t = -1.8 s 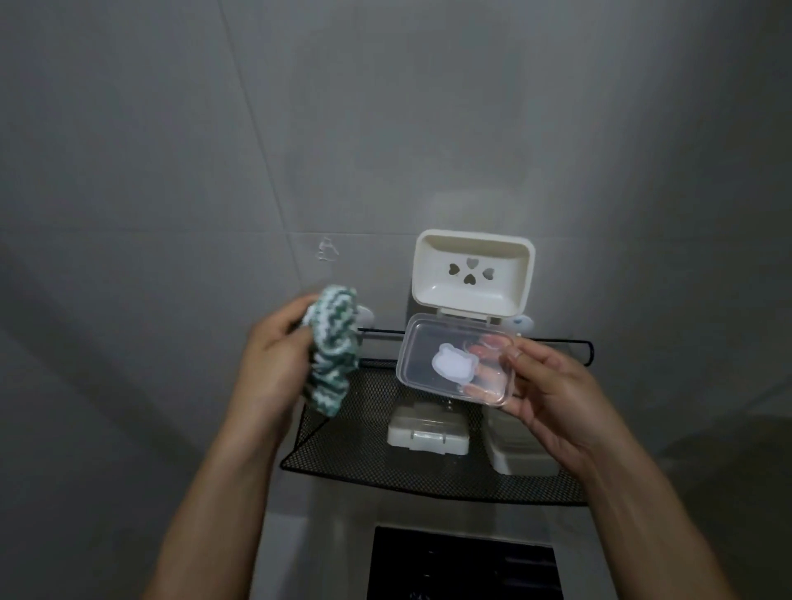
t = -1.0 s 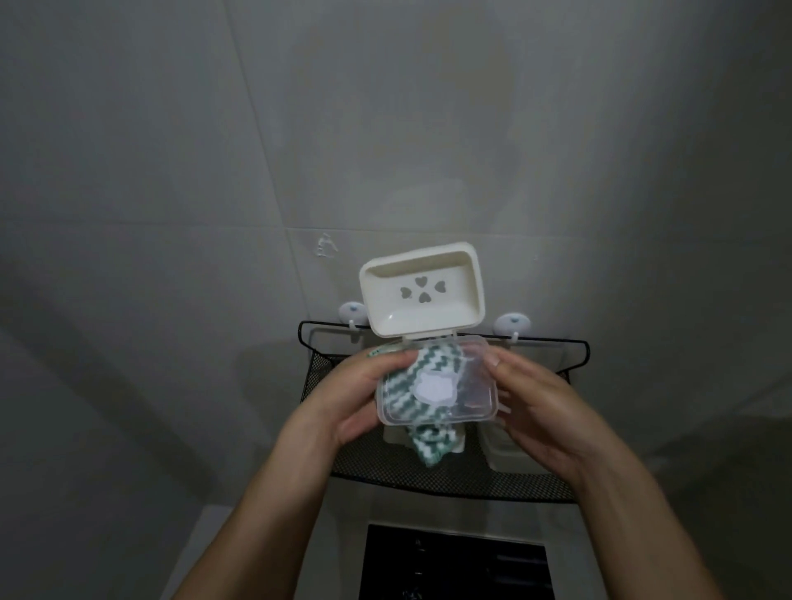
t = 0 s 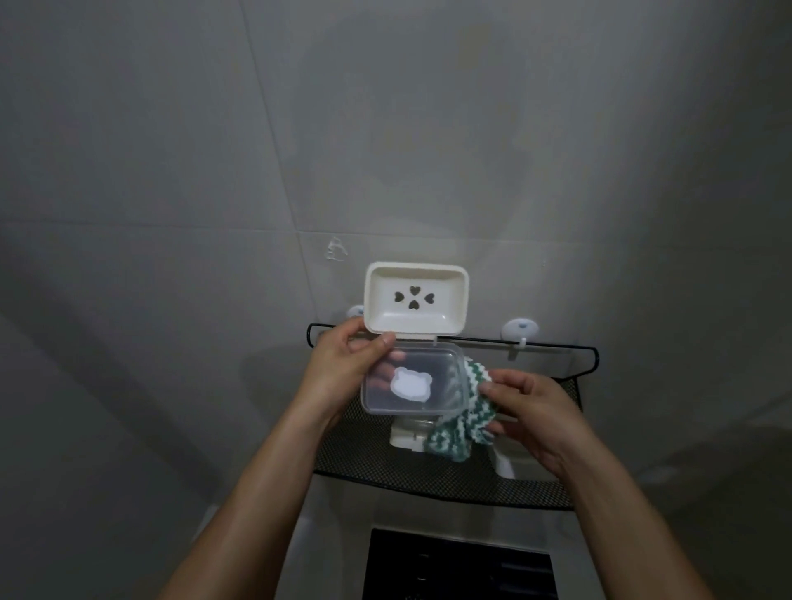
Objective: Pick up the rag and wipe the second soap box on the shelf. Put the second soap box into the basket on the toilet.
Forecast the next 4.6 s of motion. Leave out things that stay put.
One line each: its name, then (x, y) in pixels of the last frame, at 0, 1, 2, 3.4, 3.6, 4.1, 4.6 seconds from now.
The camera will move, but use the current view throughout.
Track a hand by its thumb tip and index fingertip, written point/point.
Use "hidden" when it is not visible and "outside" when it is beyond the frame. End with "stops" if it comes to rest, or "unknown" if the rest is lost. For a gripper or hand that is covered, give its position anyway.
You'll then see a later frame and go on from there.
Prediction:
green and white striped rag: (467, 412) (422, 425) (422, 425) hidden hidden hidden hidden
white soap box with clear lid: (416, 336) (414, 362) (273, 379) hidden hidden hidden hidden
left hand: (391, 338)/(392, 328) (318, 337)/(349, 343) (235, 428)/(200, 385) unknown
right hand: (475, 387)/(470, 385) (480, 366)/(469, 357) (345, 392)/(331, 328) unknown

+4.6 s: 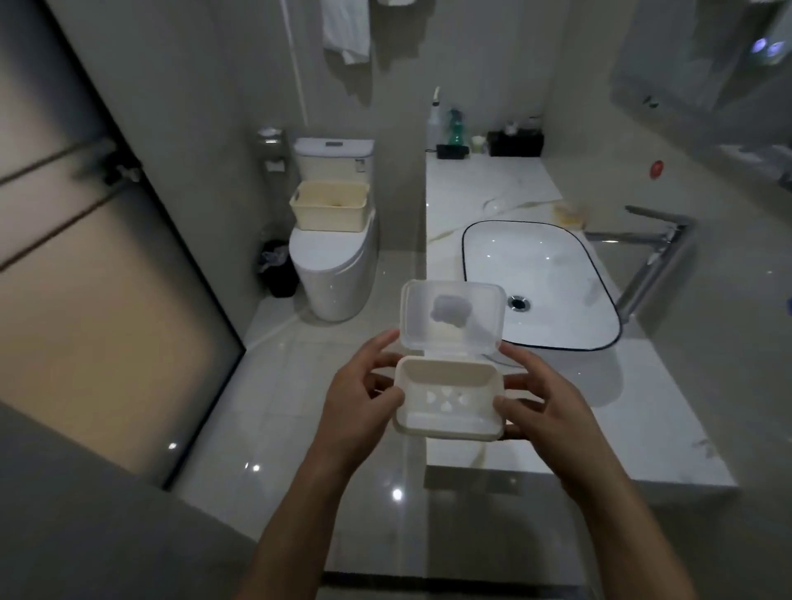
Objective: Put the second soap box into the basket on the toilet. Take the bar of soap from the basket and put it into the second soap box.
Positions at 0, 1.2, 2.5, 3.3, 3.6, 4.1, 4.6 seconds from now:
white soap box with clear lid: (450, 369) (334, 217) (314, 160) (319, 209) (326, 230) (330, 236) (329, 237)
left hand: (406, 392)/(401, 329) (305, 237)/(313, 203) (296, 173)/(300, 153) (306, 214)/(308, 205) (314, 233)/(315, 226) (317, 239)/(318, 235) (307, 209)/(307, 206)
right hand: (498, 401)/(497, 345) (360, 235)/(359, 198) (333, 171)/(333, 154) (330, 211)/(334, 203) (335, 232)/(340, 224) (340, 236)/(341, 230) (341, 204)/(342, 199)

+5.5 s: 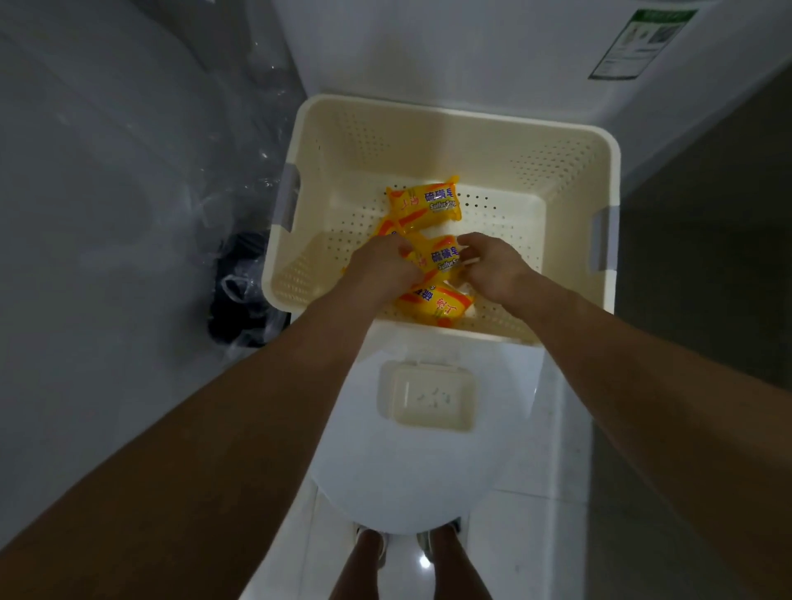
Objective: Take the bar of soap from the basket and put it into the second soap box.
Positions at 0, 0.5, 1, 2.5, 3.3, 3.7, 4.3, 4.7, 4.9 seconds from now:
white soap box with clear lid: (429, 393) (429, 393) (429, 393) (429, 393) (438, 401) (452, 422) hidden hidden hidden
yellow wrapped soap bar: (438, 257) (443, 227) (452, 387) (437, 404) (438, 401) (452, 420) hidden hidden hidden
left hand: (426, 273)/(416, 245) (399, 226)/(419, 187) (409, 393)/(397, 356) (405, 380)/(394, 339) (402, 402)/(391, 376) (413, 425)/(406, 396) unknown
right hand: (463, 274)/(457, 244) (483, 242)/(491, 204) (492, 409)/(508, 383) (484, 386)/(495, 371) (467, 419)/(478, 411) (481, 446)/(501, 436) unknown

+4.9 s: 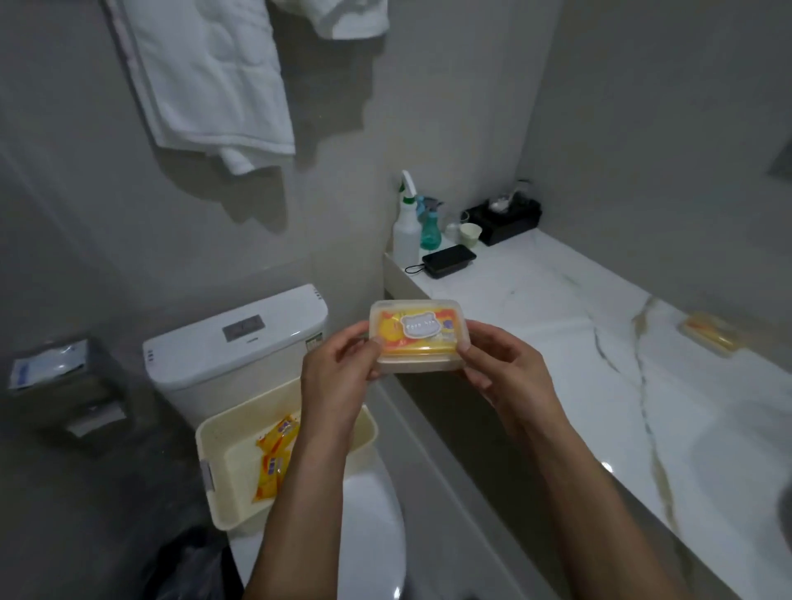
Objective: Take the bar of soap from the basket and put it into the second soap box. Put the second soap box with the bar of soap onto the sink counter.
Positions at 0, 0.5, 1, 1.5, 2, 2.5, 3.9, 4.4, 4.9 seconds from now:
white soap box with clear lid: (418, 334) (561, 321) (767, 351) outside outside (789, 365) (783, 361) (790, 352) outside
yellow wrapped soap bar: (418, 330) (540, 319) (728, 350) outside (790, 356) (780, 373) (780, 364) (790, 352) outside
left hand: (374, 341)/(374, 322) (499, 321)/(496, 300) (689, 346)/(693, 331) (785, 367)/(787, 345) (763, 355)/(759, 343) (753, 364)/(753, 360) (714, 357)/(737, 340) (733, 349)/(745, 330) outside
right hand: (460, 348)/(459, 327) (583, 344)/(587, 322) (772, 387)/(777, 358) outside outside outside (767, 374)/(782, 380) (791, 363)/outside outside

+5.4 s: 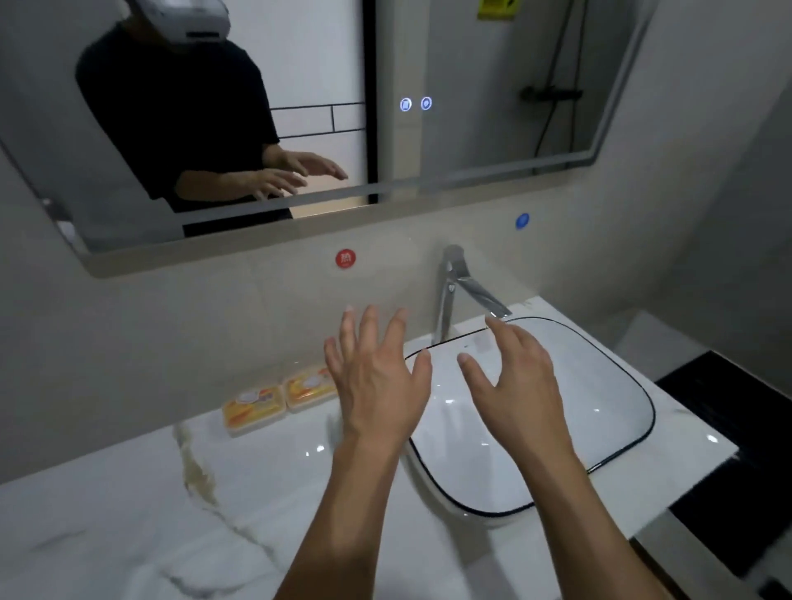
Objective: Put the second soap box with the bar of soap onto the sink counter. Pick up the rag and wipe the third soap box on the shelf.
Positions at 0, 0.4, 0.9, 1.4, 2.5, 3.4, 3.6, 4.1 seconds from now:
left hand: (422, 344)/(400, 304) (645, 385)/(615, 329) outside outside outside outside outside outside
right hand: (466, 353)/(491, 315) (714, 414)/(743, 374) outside outside outside outside outside outside

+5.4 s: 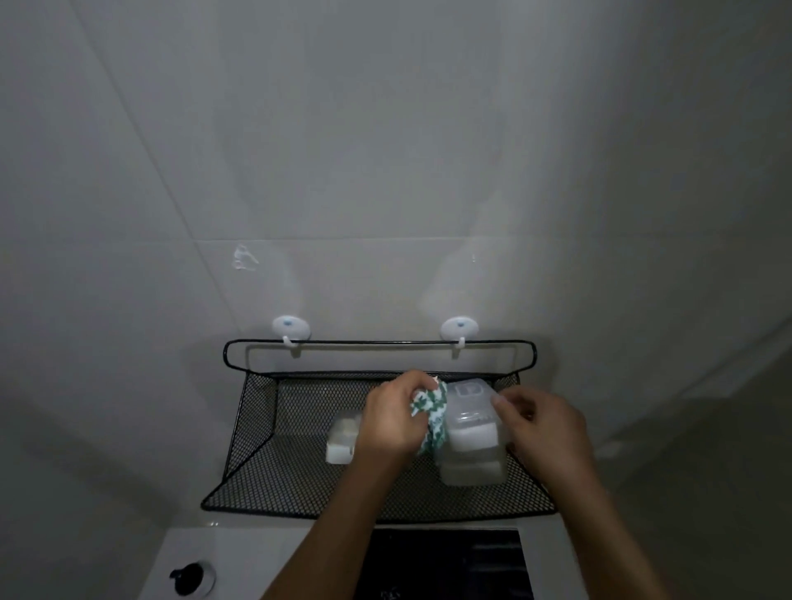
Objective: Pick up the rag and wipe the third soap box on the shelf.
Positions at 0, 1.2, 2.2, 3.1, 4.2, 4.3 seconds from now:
green and white striped rag: (431, 412) (356, 323) (387, 340) (330, 359) (307, 376) (296, 379)
white soap box with clear lid: (470, 414) (386, 351) (391, 390) (376, 353) (368, 336) (367, 357)
left hand: (416, 413)/(435, 392) (351, 360)/(365, 324) (385, 373)/(404, 344) (340, 342)/(327, 315) (325, 367)/(317, 327) (315, 375)/(316, 333)
right hand: (495, 396)/(493, 404) (411, 382)/(412, 343) (406, 396)/(409, 349) (407, 389)/(407, 340) (405, 349)/(405, 337) (423, 338)/(415, 335)

